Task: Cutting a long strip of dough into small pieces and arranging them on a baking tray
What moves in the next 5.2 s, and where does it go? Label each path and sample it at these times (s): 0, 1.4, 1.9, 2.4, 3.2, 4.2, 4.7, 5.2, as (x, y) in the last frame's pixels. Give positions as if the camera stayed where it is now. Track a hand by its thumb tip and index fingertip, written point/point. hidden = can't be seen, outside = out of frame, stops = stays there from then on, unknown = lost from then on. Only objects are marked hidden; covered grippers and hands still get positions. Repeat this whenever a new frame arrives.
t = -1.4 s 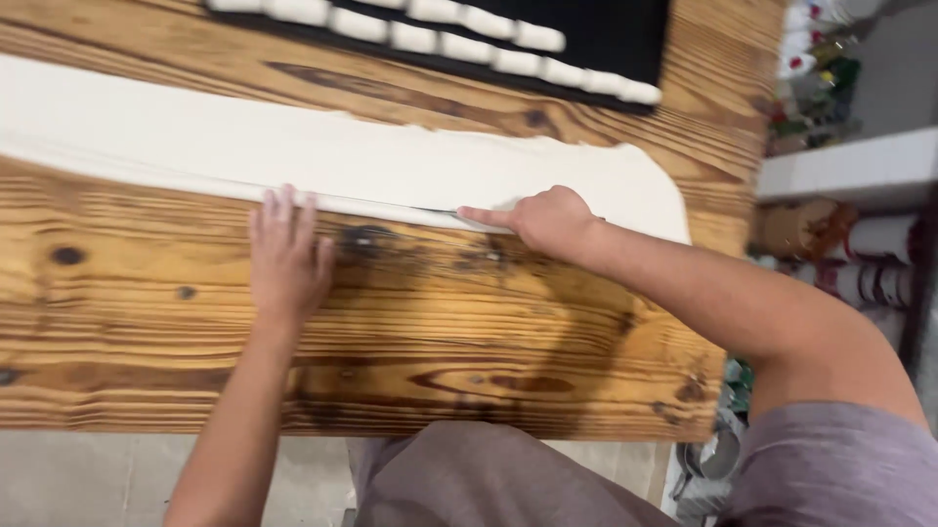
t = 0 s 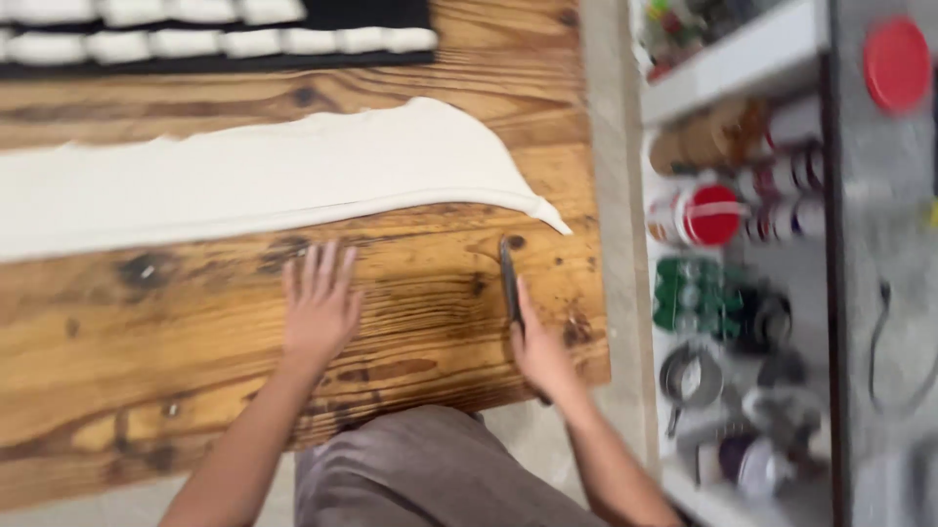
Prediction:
kitchen knife with dark handle: (510, 293) outside outside outside outside outside outside outside
left hand: (361, 293)/(354, 251) outside outside outside outside outside outside outside
right hand: (510, 331)/(515, 278) outside outside outside outside outside outside outside

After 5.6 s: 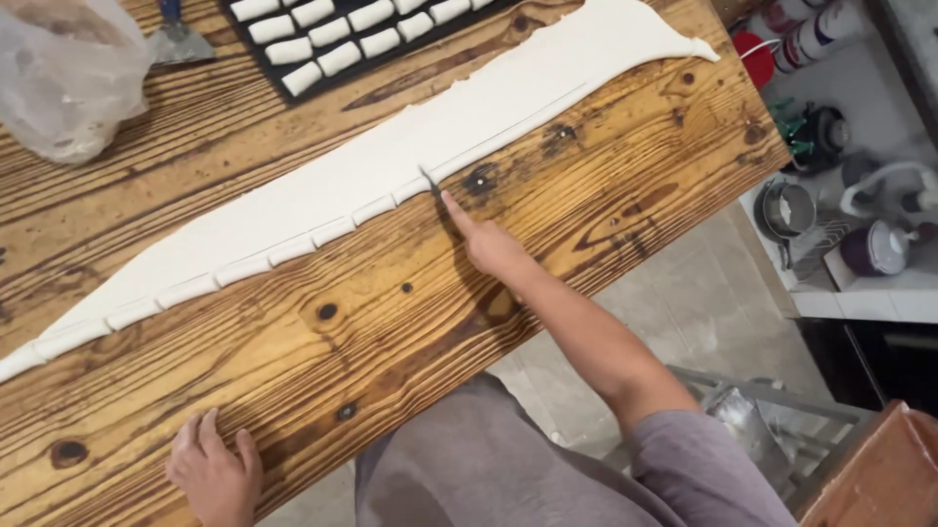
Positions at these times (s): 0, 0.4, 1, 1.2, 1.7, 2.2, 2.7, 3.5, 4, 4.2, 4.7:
kitchen knife with dark handle: (437, 193) (501, 147) (569, 128) (602, 87) (649, 69) (698, 85) (708, 111) (719, 97) (687, 124) stops
small pointed dough end piece: (703, 50) (703, 50) (703, 50) (703, 50) (703, 50) (703, 50) (703, 50) (703, 50) (699, 46) (694, 39) (641, 197)
left hand: (237, 430)/(208, 412) (338, 399)/(311, 388) (480, 342)/(453, 331) (489, 313)/(464, 299) (534, 237)/(514, 219) (618, 240)/(597, 227) (640, 245)/(622, 233) (632, 231)/(614, 220) (611, 293)/(592, 284) (619, 295)/(600, 290) (607, 256)/(610, 244)
right hand: (477, 244)/(448, 194) (528, 199)/(512, 154) (610, 148)/(594, 106) (639, 134)/(620, 88) (686, 107)/(673, 59) (750, 95)/(729, 58) (751, 123)/(748, 87) (768, 99)/(750, 71) (711, 45)/(704, 21) (714, 30)/(706, 25) (667, 184)/(660, 181)

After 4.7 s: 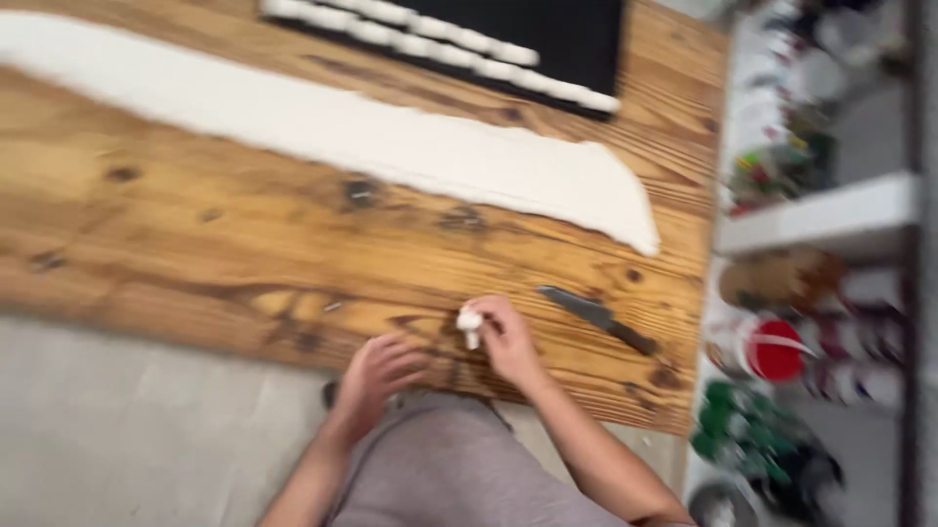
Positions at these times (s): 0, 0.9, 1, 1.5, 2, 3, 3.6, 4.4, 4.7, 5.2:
small pointed dough end piece: (469, 325) (65, 360) (32, 332) hidden hidden hidden hidden hidden hidden hidden
small dough roll: hidden outside outside outside outside outside outside outside (62, 249) (85, 231)
small dough roll: hidden hidden hidden outside outside hidden outside outside (48, 229) (188, 211)
left hand: (374, 342)/(399, 339) outside outside outside outside outside outside outside (56, 242)/(51, 247) (75, 228)/(80, 229)
right hand: (478, 322)/(472, 313) (60, 369)/(60, 355) outside outside outside outside outside outside outside/(19, 218) (148, 213)/(162, 196)

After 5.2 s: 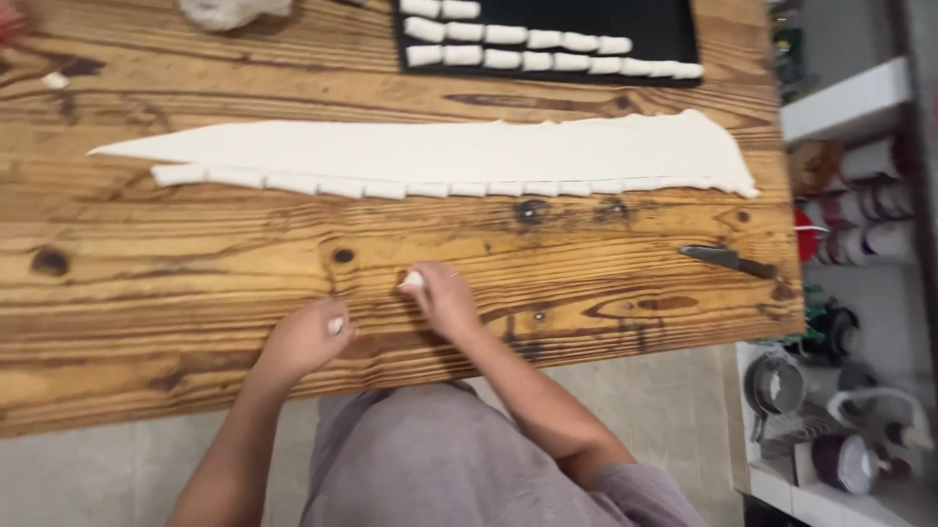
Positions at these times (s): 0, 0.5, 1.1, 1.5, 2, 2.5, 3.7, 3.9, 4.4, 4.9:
kitchen knife with dark handle: (727, 261) (727, 261) (727, 261) (727, 261) (727, 261) (727, 261) (649, 243) (528, 284) (513, 326) (641, 330)
small dough roll: (336, 325) (299, 308) (294, 295) (355, 316) (491, 254) (479, 322) (484, 288) (483, 292) (485, 294) (462, 296)
small dough roll: (413, 280) (424, 303) (415, 293) (505, 302) (558, 296) (606, 291) (619, 252) stops
left hand: (354, 327)/(348, 326) (319, 316)/(319, 295) (330, 296)/(317, 259) (371, 325)/(362, 302) (550, 250)/(544, 214) (501, 328)/(497, 312) (480, 308)/(472, 294) (479, 312)/(470, 298) (483, 307)/(476, 293) (587, 282)/(585, 258)
right hand: (404, 294)/(408, 275) (420, 305)/(409, 280) (406, 297)/(400, 264) (499, 308)/(499, 292) (563, 258)/(570, 225) (621, 288)/(613, 279) (635, 282)/(640, 270) (539, 310)/(537, 283) (534, 356)/(517, 317) (637, 358)/(645, 319)

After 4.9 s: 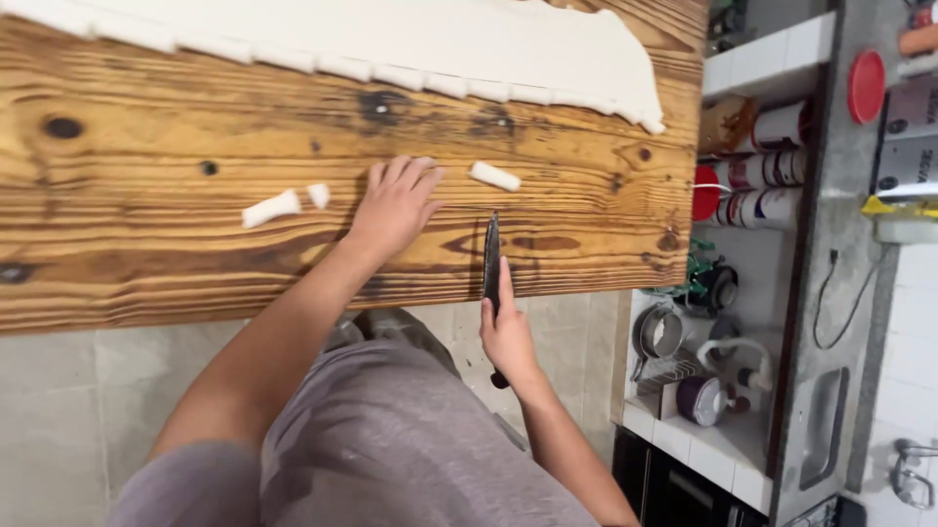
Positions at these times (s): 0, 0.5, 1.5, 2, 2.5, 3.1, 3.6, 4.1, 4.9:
kitchen knife with dark handle: (492, 271) (491, 201) (549, 200) hidden hidden (552, 216) stops
small dough roll: (271, 209) (271, 209) (271, 209) (271, 209) (279, 218) (285, 198) (290, 180) (300, 171) (318, 156)
small dough roll: (495, 176) (498, 187) (490, 181) hidden hidden (472, 216) (471, 209) (480, 212) (494, 216)
tiny dough offcut: (318, 195) (318, 195) (176, 240) (103, 263) outside hidden hidden hidden hidden
left hand: (438, 207)/(438, 174) (474, 201)/(474, 193) (311, 183)/(325, 173) (55, 291)/(57, 273) (273, 231)/(238, 194) (285, 224)/(297, 198) (295, 177)/(267, 142) (300, 148)/(263, 105) outside
right hand: (482, 304)/(499, 257) (500, 238)/(506, 190) (555, 241)/(564, 205) unknown

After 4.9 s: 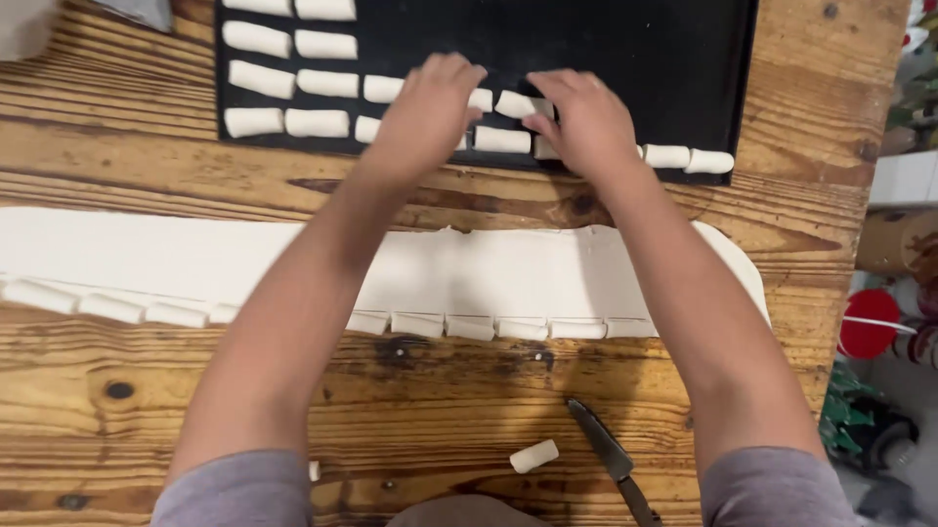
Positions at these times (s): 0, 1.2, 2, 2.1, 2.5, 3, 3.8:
small dough roll: (312, 470) hidden (325, 480) (318, 499) (317, 521) (489, 429) (656, 104)
small dough roll: (533, 455) (533, 455) (525, 454) (526, 449) (582, 436) (597, 382) (687, 131)
short plump dough roll: (520, 105) (563, 113) (567, 102) (567, 102) (567, 102) hidden hidden
short plump dough roll: (478, 100) (537, 105) (521, 109) (519, 109) hidden hidden hidden
left hand: (475, 115)/(483, 73) (502, 110)/(525, 104) (336, 470)/(315, 430) (333, 486)/(317, 450) (293, 462)/(306, 458) (485, 398)/(488, 379) (632, 119)/(632, 113)
right hand: (526, 119)/(530, 76) (578, 108)/(577, 94) (525, 480)/(519, 446) (533, 467)/(534, 455) (615, 444)/(570, 420) (625, 381)/(589, 364) (688, 146)/(695, 118)

